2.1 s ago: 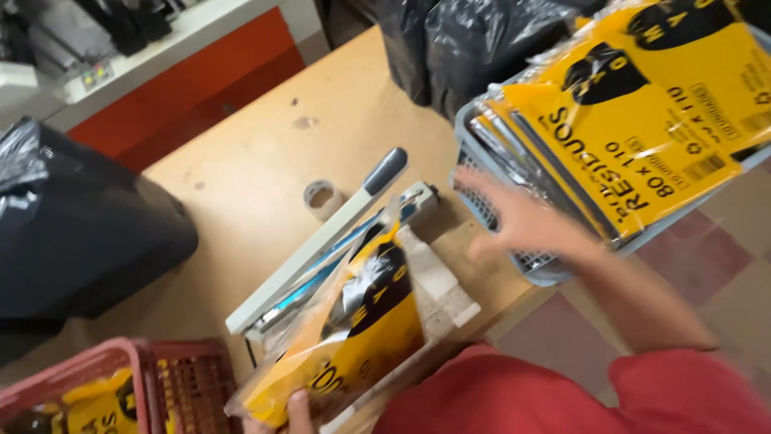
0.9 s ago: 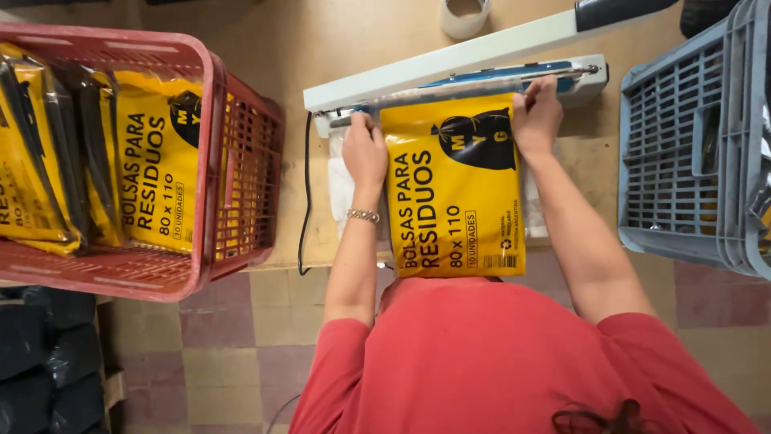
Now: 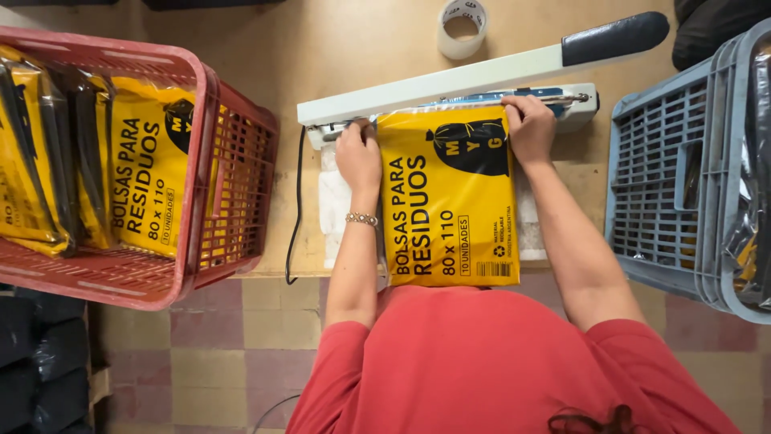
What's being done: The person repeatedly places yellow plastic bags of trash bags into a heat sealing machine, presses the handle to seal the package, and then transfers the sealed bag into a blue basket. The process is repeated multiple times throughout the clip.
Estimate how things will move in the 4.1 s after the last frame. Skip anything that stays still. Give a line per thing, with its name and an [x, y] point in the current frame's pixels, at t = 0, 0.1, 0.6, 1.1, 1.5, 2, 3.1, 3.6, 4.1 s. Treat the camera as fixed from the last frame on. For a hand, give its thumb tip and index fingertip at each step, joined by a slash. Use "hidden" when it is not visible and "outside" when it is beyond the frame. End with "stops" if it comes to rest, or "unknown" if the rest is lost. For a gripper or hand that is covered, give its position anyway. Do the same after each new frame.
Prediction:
white heat sealer handle with black grip: [488, 72] [488, 72] [488, 72] [469, 90] [458, 100] [452, 106] [462, 110] [459, 108] [466, 90]
left hand: [369, 129]/[368, 124] [386, 132]/[382, 126] [485, 171]/[441, 133] [481, 171]/[442, 129] [477, 167]/[480, 141] [455, 181]/[437, 143] [404, 155]/[391, 163] [406, 155]/[390, 163] [407, 155]/[391, 157]
right hand: [506, 104]/[500, 100] [506, 105]/[500, 100] [510, 99]/[513, 101] [456, 57]/[473, 73] [459, 67]/[473, 84] [451, 80]/[467, 87] [452, 96]/[471, 94] [447, 91]/[470, 92] [459, 63]/[470, 59]

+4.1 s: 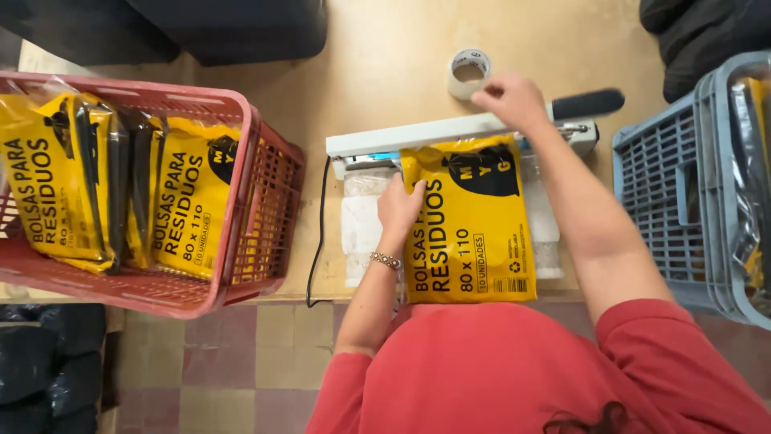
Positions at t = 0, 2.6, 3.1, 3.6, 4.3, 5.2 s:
yellow pack of trash bags: [51, 181] [36, 178] outside [386, 189] [467, 231] [469, 216]
white heat sealer handle with black grip: [476, 124] [497, 107] stops
left hand: [425, 180]/[409, 183] [89, 188]/[75, 174] [66, 191]/[44, 189] [394, 250]/[356, 191] [415, 188]/[411, 181] [390, 159]/[395, 154]

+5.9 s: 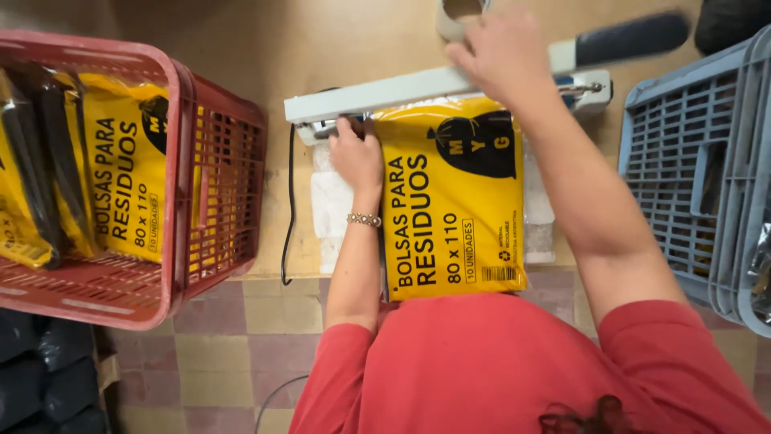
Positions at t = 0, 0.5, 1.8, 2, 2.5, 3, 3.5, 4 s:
yellow pack of trash bags: [452, 199] [449, 205] [449, 202] [450, 207] [451, 214] [520, 249] [602, 279] outside
white heat sealer handle with black grip: [488, 72] [458, 98] [457, 96] [457, 97] [478, 95] stops
left hand: [365, 122]/[357, 131] [392, 148]/[367, 144] [411, 178]/[386, 188] [406, 181]/[385, 186] [394, 206]/[386, 211] [415, 202]/[411, 223] [476, 211]/[473, 215] [479, 210]/[490, 212]
right hand: [448, 44]/[477, 44] [446, 69]/[476, 89] [445, 72]/[468, 80] [447, 68]/[467, 78] [506, 144]/[524, 114] [575, 255]/[590, 249] [676, 317]/[704, 306] outside

